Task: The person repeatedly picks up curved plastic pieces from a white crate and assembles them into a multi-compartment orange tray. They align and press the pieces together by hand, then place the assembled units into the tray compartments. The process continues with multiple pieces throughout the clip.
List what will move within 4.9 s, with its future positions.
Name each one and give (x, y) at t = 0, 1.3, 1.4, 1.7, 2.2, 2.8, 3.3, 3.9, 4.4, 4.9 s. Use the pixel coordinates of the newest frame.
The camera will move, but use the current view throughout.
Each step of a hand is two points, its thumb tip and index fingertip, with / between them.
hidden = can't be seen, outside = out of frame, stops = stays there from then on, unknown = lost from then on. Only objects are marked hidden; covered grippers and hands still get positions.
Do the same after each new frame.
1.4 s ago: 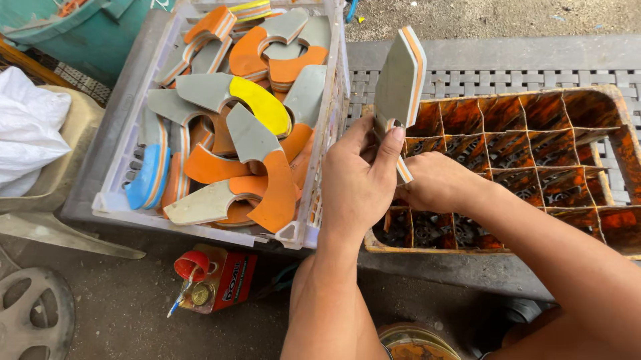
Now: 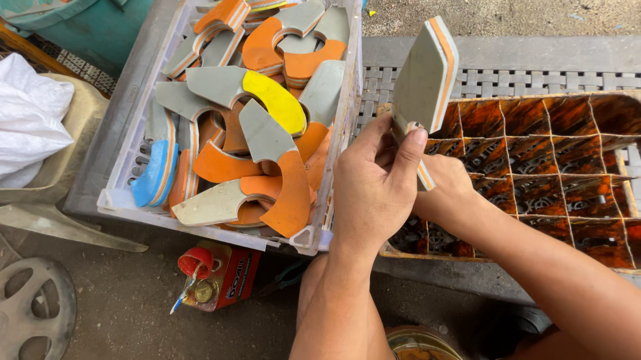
grey layered knife-shaped piece: (421, 100) (416, 103) (415, 103) (411, 103) (393, 119) (465, 148) (534, 150) (618, 135) (611, 131) (599, 139)
curved orange handle piece: hidden hidden hidden hidden (463, 153) (511, 174) (491, 170) (532, 165) (532, 160) (540, 161)
left hand: (421, 132)/(414, 119) (425, 133)/(420, 123) (424, 133)/(419, 123) (419, 132)/(415, 123) (419, 136)/(435, 134) (494, 165)/(493, 138) (469, 154)/(463, 144) (523, 180)/(508, 150) (541, 183)/(523, 155) (550, 184)/(534, 158)
right hand: (399, 187)/(402, 181) (402, 200)/(409, 194) (400, 201)/(408, 194) (417, 192)/(416, 189) (471, 131)/(468, 130) (499, 209)/(507, 161) (515, 183)/(496, 161) (570, 162)/(542, 135) (558, 158)/(541, 115) (557, 170)/(538, 129)

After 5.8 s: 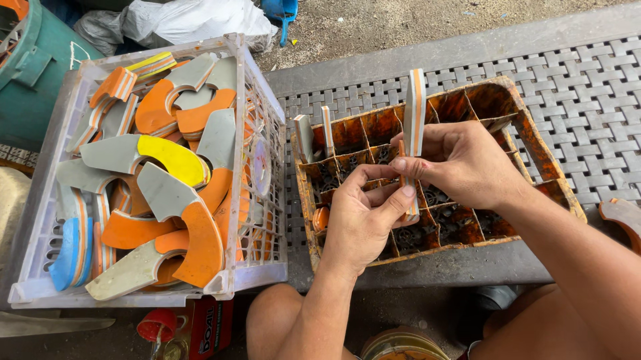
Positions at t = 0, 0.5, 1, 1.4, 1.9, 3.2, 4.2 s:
grey layered knife-shaped piece: (414, 140) (419, 137) (418, 135) (415, 125) (414, 130) (451, 142) (277, 155)
curved orange handle piece: (403, 170) (403, 167) (405, 166) hidden hidden (413, 181) hidden
left hand: (407, 186)/(400, 174) (412, 190)/(399, 175) (419, 190)/(403, 173) (413, 187)/(400, 170) (410, 194)/(406, 182) (436, 208)/(411, 165) (300, 181)/(295, 155)
right hand: (399, 165)/(398, 146) (402, 165)/(397, 149) (401, 162)/(396, 149) (416, 142)/(412, 125) (430, 141)/(417, 135) (411, 179)/(401, 135) (364, 200)/(355, 172)

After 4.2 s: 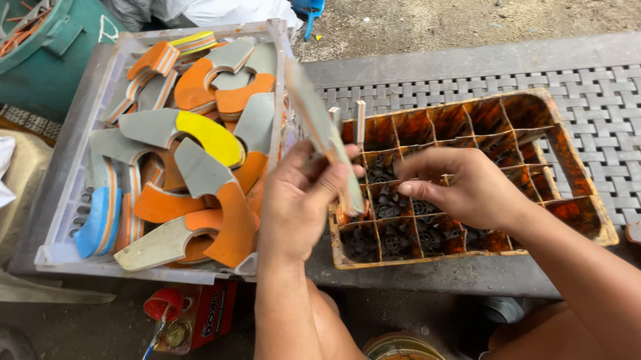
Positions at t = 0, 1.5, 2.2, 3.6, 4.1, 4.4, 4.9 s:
grey layered knife-shaped piece: (325, 138) (312, 135) (377, 140) (442, 166) (460, 159) (433, 147) (425, 151)
curved orange handle piece: hidden hidden (477, 175) (452, 206) (447, 196) (444, 189) (439, 190)
left hand: (347, 166)/(342, 140) (325, 158)/(323, 131) (388, 176)/(393, 157) (459, 194)/(450, 159) (458, 190)/(450, 148) (450, 189)/(437, 145) (442, 192)/(433, 150)
right hand: (402, 193)/(394, 165) (359, 214)/(341, 207) (475, 168)/(469, 129) (457, 190)/(446, 172) (460, 184)/(450, 172) (484, 237)/(458, 128) (442, 248)/(440, 152)

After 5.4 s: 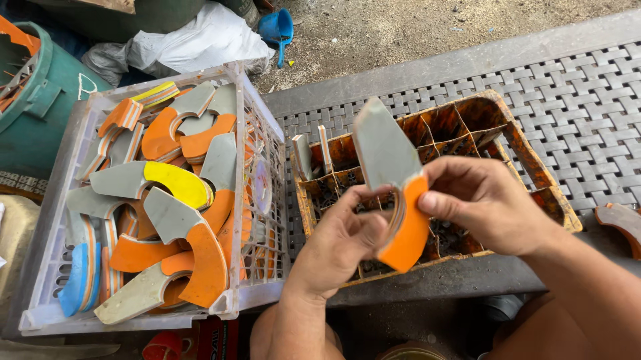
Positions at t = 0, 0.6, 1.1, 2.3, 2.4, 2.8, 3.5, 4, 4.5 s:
grey layered knife-shaped piece: (397, 175) (423, 169) (426, 170) (422, 223) (439, 230) (427, 239) (420, 180) (424, 173) (410, 124)
curved orange handle piece: hidden (414, 216) (414, 222) (425, 241) (426, 243) (419, 244) (415, 228) (411, 215) (396, 173)
curved orange handle piece: (409, 228) hidden hidden hidden hidden hidden (434, 229) hidden hidden
left hand: (380, 219)/(395, 191) (444, 272)/(417, 224) (436, 259)/(411, 216) (379, 189)/(429, 221) (390, 205)/(439, 229) (410, 215)/(434, 235) (441, 239)/(451, 236) (431, 258)/(423, 221) (393, 239)/(359, 202)
right hand: (421, 204)/(410, 190) (430, 198)/(440, 191) (433, 211)/(445, 198) (454, 176)/(423, 201) (474, 160)/(426, 215) (450, 192)/(418, 226) (441, 156)/(407, 165) (422, 183)/(432, 168) (404, 148)/(411, 131)

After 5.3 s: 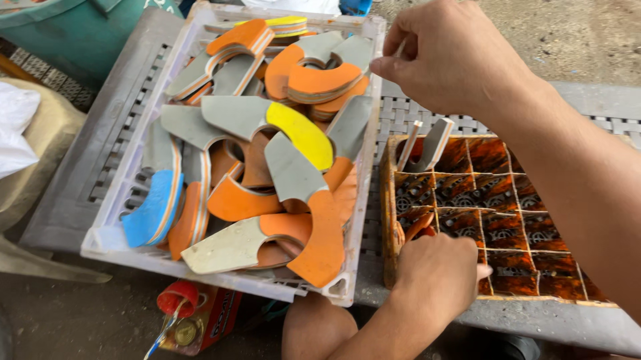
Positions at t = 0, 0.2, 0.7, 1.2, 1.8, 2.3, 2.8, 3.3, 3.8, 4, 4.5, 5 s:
grey layered knife-shaped piece: (433, 147) (433, 147) (523, 90) (464, 153) (438, 159) (519, 206) (533, 213) (541, 225) (550, 228) (547, 210) (545, 200) (537, 198)
curved orange handle piece: hidden hidden hidden hidden (465, 193) (591, 233) (586, 249) (555, 260) (562, 268) (557, 253) (572, 250) (562, 252)
left hand: (488, 277)/(460, 276) (475, 299)/(450, 293) (456, 214)/(428, 213) (469, 176)/(456, 158) (449, 175)/(460, 178) (532, 222)/(534, 222) (548, 235)/(539, 216) (556, 247)/(549, 220) (564, 252)/(556, 218) (565, 255)/(569, 229) (566, 250)/(573, 225) (553, 246)/(556, 225)
right hand: (379, 63)/(398, 58) (452, 111)/(464, 111) (569, 34)/(556, 44) (464, 211)/(455, 201) (474, 184)/(465, 179) (601, 218)/(557, 188) (599, 238)/(566, 205) (570, 255)/(544, 222) (568, 251)/(544, 221) (560, 242)/(541, 213) (559, 306)/(582, 196) (569, 295)/(573, 195)

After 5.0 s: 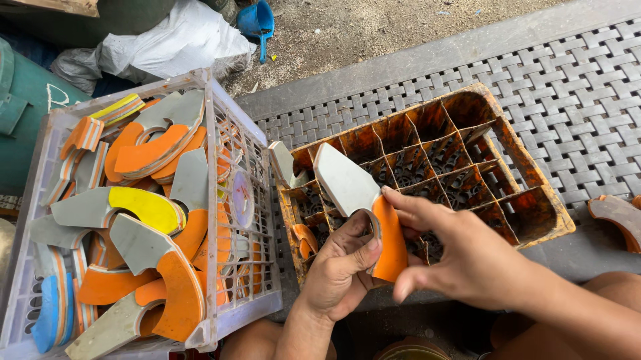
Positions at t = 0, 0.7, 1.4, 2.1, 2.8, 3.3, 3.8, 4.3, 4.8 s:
grey layered knife-shaped piece: (361, 195) (407, 182) (408, 183) (417, 200) (394, 219) (489, 130) (473, 141) (460, 149) (427, 182)
curved orange handle piece: (389, 240) (402, 226) (400, 226) hidden hidden hidden hidden hidden hidden
curved orange handle piece: (306, 239) (306, 239) (306, 239) (306, 239) (306, 239) (311, 237) (316, 234) (322, 232) (310, 225)
left hand: (377, 238)/(391, 211) (397, 256)/(399, 220) (424, 267)/(395, 211) (387, 238)/(404, 232) (417, 248)/(419, 234) (318, 227)/(311, 225) (326, 237)/(319, 225) (319, 234)/(323, 220) (305, 221)/(306, 205)
right hand: (394, 282)/(385, 183) (420, 211)/(425, 200) (411, 219)/(425, 216) (411, 220)/(389, 203) (398, 228)/(388, 202) (471, 147)/(454, 133) (456, 165)/(442, 146) (446, 168)/(431, 155) (418, 197)/(405, 174)

